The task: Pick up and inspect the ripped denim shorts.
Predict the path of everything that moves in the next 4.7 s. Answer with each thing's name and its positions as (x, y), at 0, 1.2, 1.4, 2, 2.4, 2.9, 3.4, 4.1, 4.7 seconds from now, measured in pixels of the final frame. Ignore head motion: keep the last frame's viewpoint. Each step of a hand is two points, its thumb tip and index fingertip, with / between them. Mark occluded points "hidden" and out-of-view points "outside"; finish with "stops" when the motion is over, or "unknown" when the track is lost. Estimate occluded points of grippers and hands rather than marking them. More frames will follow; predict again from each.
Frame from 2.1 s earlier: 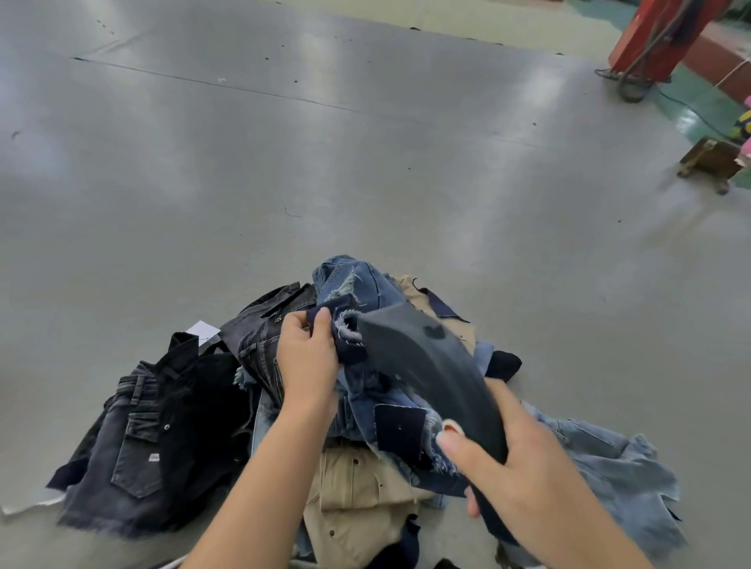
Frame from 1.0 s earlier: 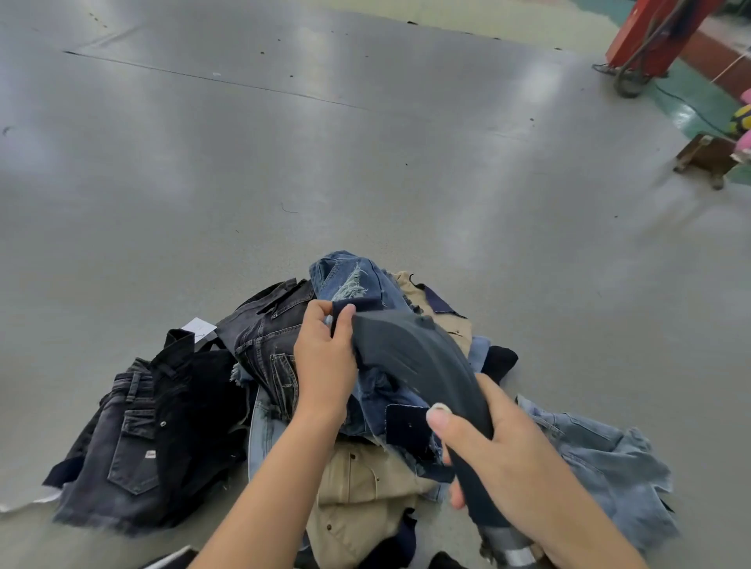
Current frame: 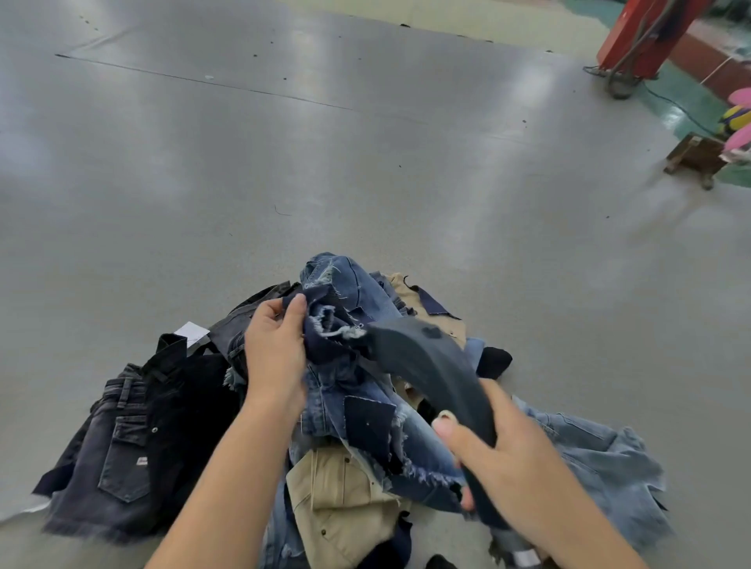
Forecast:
ripped blue denim shorts: (352, 381) (355, 393) (368, 394) (370, 388) (370, 390) (380, 370) (382, 369) (380, 374) (376, 370)
dark gray nozzle with hose: (452, 385) (441, 394) (433, 377) (423, 359) (426, 373) (478, 376) (480, 376) (454, 362) (446, 361)
left hand: (299, 296)/(305, 300) (322, 310)/(348, 306) (350, 321)/(365, 321) (350, 327)/(365, 330) (343, 318)/(356, 318) (370, 339)/(400, 378) (393, 359)/(403, 378) (356, 326)/(367, 320) (359, 322)/(371, 313)
right hand: (432, 414)/(439, 397) (432, 431)/(441, 400) (417, 410)/(426, 389) (406, 401)/(412, 375) (411, 403)/(418, 385) (462, 378)/(466, 383) (461, 393)/(466, 388) (432, 383)/(437, 376) (429, 382)/(434, 376)

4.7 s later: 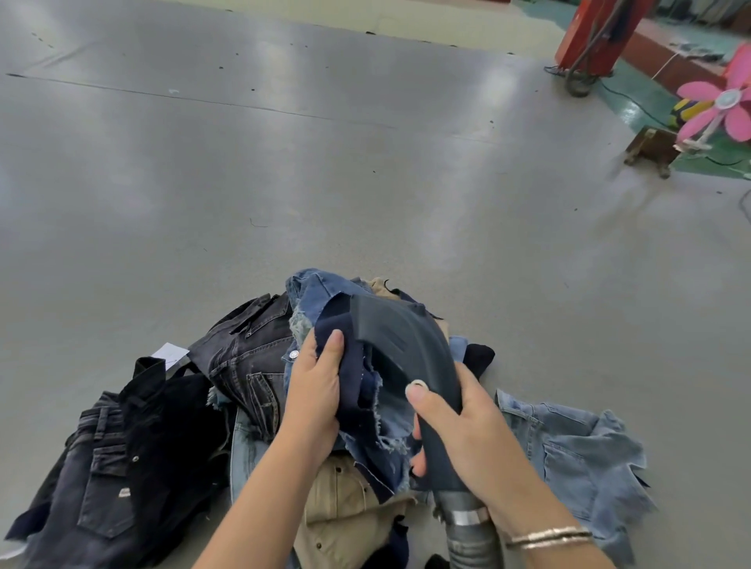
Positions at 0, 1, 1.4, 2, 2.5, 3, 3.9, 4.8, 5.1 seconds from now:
ripped blue denim shorts: (358, 378) (355, 381) (353, 384) (363, 385) (363, 392) (358, 394) (358, 405) (381, 381) (362, 346)
dark gray nozzle with hose: (422, 364) (423, 357) (420, 393) (464, 366) (453, 354) (442, 368) (434, 390) (467, 337) (458, 319)
left hand: (337, 331)/(349, 321) (339, 334)/(354, 320) (331, 334)/(350, 327) (325, 323)/(338, 333) (334, 328)/(331, 338) (329, 325)/(333, 340) (327, 322)/(334, 334) (388, 351)/(403, 340) (399, 392)/(432, 352)
right hand: (407, 386)/(412, 379) (405, 370)/(411, 370) (403, 411)/(408, 409) (457, 382)/(459, 379) (440, 371)/(442, 368) (441, 398)/(433, 386) (437, 426)/(425, 391) (449, 364)/(445, 361) (440, 342)/(434, 349)

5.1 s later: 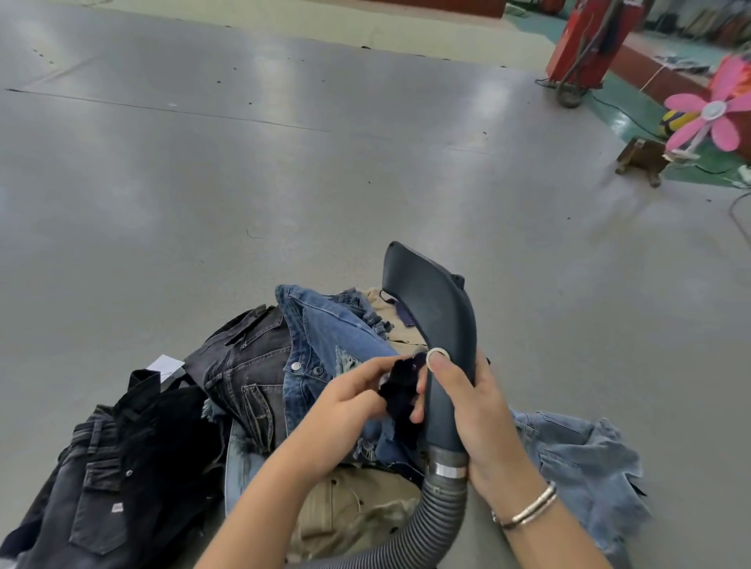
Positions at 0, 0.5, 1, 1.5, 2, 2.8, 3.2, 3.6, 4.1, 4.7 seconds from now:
ripped blue denim shorts: (352, 358) (363, 394) (361, 396) (367, 400) (385, 414) (380, 405) (381, 407) (374, 402) (383, 414) (381, 410)
dark gray nozzle with hose: (446, 331) (462, 357) (447, 374) (463, 361) (452, 382) (448, 387) (448, 371) (447, 377) (437, 370) (442, 356)
left hand: (389, 403)/(422, 363) (355, 356)/(369, 364) (357, 353)/(360, 362) (367, 363)/(387, 336) (375, 358)/(396, 328) (294, 322)/(359, 304) (283, 317)/(356, 301) (275, 316)/(360, 305) (299, 320)/(375, 309) (292, 316)/(365, 305)
right hand: (428, 354)/(424, 360) (460, 396)/(453, 383) (442, 409)/(444, 380) (443, 399)/(452, 382) (434, 419)/(438, 392) (429, 419)/(434, 399) (428, 409)/(436, 391) (425, 408)/(431, 392) (416, 410)/(422, 388) (423, 394)/(431, 382)

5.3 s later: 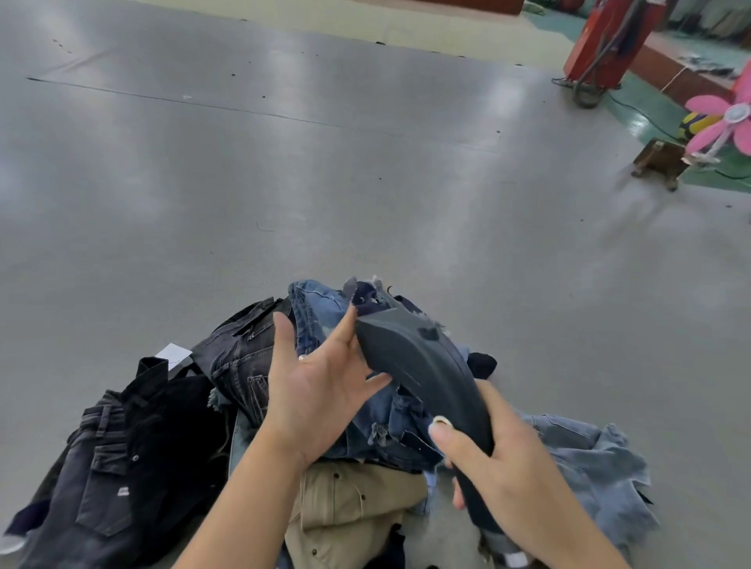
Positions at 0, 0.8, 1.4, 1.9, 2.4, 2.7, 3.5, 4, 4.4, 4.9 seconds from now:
ripped blue denim shorts: (381, 405) (375, 392) (387, 409) (389, 407) (392, 407) (364, 380) (352, 380) (368, 341) (366, 382) (358, 381)
dark gray nozzle with hose: (446, 387) (466, 362) (445, 376) (453, 365) (449, 363) (500, 356) (465, 362) (552, 339) (489, 356) (468, 355)
left hand: (289, 305)/(373, 298) (267, 301)/(361, 291) (303, 309)/(384, 297) (302, 308)/(379, 291) (299, 308)/(386, 297) (323, 318)/(328, 306) (326, 379)/(325, 387) (260, 316)/(271, 315) (364, 358)/(347, 338) (355, 406)/(332, 380)
right hand: (431, 415)/(435, 398) (446, 400)/(450, 384) (426, 415)/(434, 393) (430, 407)/(441, 387) (429, 397)/(440, 385) (474, 378)/(484, 387) (446, 383)/(452, 374) (517, 362)/(531, 370) (468, 375)/(476, 376) (449, 373)/(456, 370)

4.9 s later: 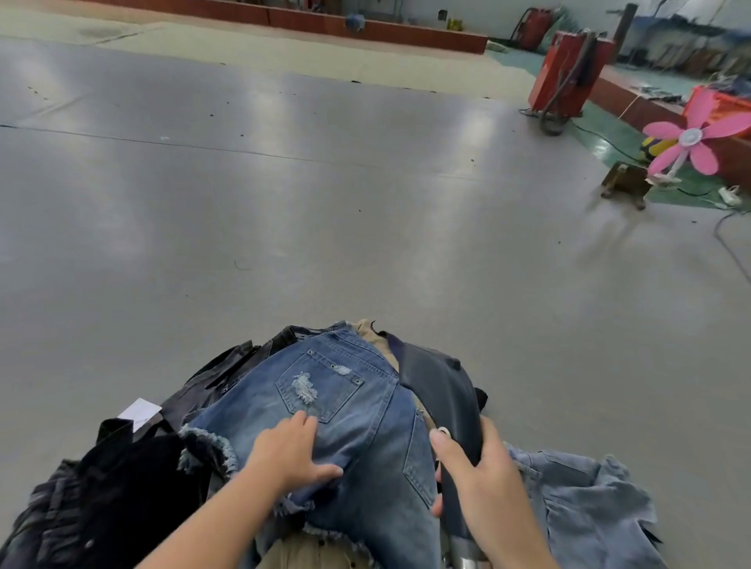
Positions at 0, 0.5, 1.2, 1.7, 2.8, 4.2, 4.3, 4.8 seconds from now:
ripped blue denim shorts: (340, 434) (289, 441) (303, 437) (320, 489) (340, 470) (357, 496) (365, 497) (365, 473)
dark gray nozzle with hose: (452, 411) (460, 416) (468, 397) (440, 383) (411, 406) (428, 469) (434, 452) (426, 411)
left hand: (337, 464)/(312, 435) (201, 470)/(219, 447) (305, 458)/(312, 449) (337, 452)/(330, 424) (306, 469)/(321, 402) (257, 384)/(330, 356) (273, 388)/(346, 361) (382, 439)/(405, 446)
right hand: (432, 433)/(440, 429) (440, 433)/(448, 431) (446, 416)/(451, 412) (417, 411)/(421, 403) (402, 445)/(399, 414) (409, 523)/(423, 474) (418, 501)/(431, 464) (402, 452)/(407, 420)

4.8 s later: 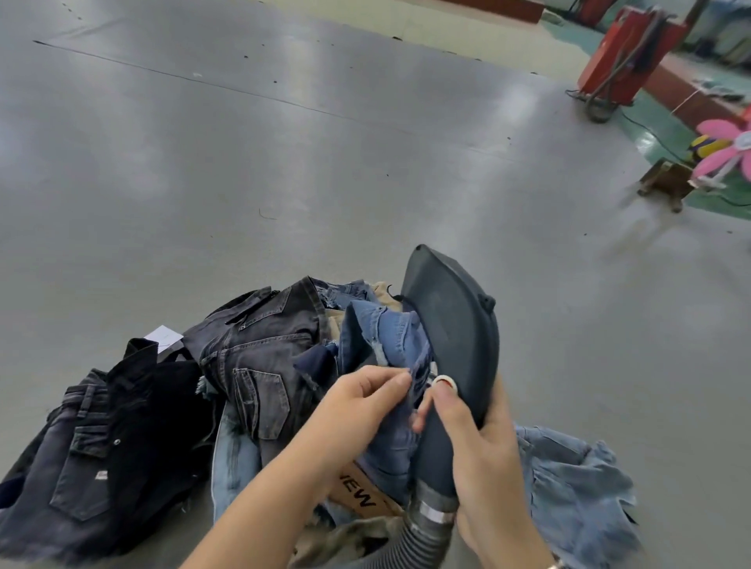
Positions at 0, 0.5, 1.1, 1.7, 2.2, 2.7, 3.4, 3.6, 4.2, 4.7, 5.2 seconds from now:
ripped blue denim shorts: (387, 405) (410, 425) (405, 426) (358, 379) (331, 377) (322, 383) (322, 389) (325, 366) (347, 421) (312, 428) (314, 426)
dark gray nozzle with hose: (460, 350) (549, 350) (558, 347) (498, 363) (467, 365) (479, 366) (498, 364) (502, 358) (475, 363) (400, 358) (399, 389)
left hand: (405, 377)/(428, 385) (418, 458)/(374, 434) (363, 329)/(371, 331) (393, 411)/(380, 378) (328, 385)/(331, 382) (356, 404)/(343, 387) (401, 441)/(433, 421) (404, 372)/(397, 360) (360, 403)/(340, 404) (292, 380)/(301, 371) (316, 366)/(297, 299)
right hand: (435, 381)/(439, 358) (518, 387)/(514, 364) (533, 382)/(525, 375) (473, 379)/(480, 382) (447, 378)/(454, 376) (460, 378)/(467, 376) (475, 377)/(483, 379) (478, 375)/(487, 373) (449, 381)/(459, 376) (380, 380)/(385, 361) (386, 424)/(401, 376)

